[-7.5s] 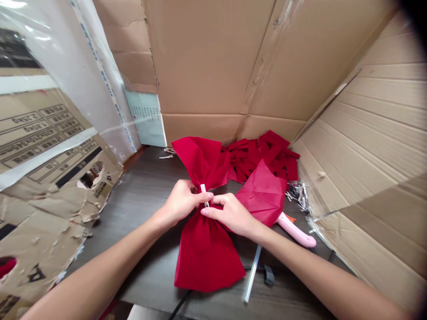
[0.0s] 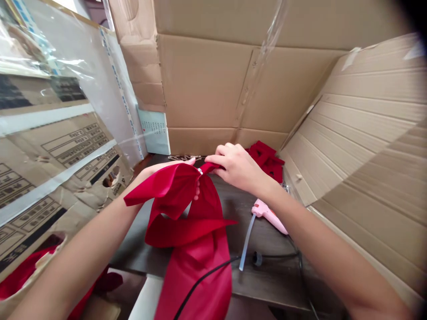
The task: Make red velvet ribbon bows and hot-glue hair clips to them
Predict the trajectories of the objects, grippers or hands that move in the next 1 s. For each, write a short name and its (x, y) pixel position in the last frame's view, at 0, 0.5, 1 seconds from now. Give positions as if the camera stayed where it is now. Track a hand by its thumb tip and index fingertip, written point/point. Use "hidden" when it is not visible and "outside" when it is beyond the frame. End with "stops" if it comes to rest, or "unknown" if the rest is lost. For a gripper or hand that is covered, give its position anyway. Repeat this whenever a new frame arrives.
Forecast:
red velvet ribbon bow: (193, 191) (187, 188) (180, 180)
left hand: (197, 162)/(200, 182) (196, 165)/(193, 179) (192, 168)/(183, 164)
right hand: (211, 167)/(206, 164) (195, 180)/(201, 149) (229, 127)/(225, 110)

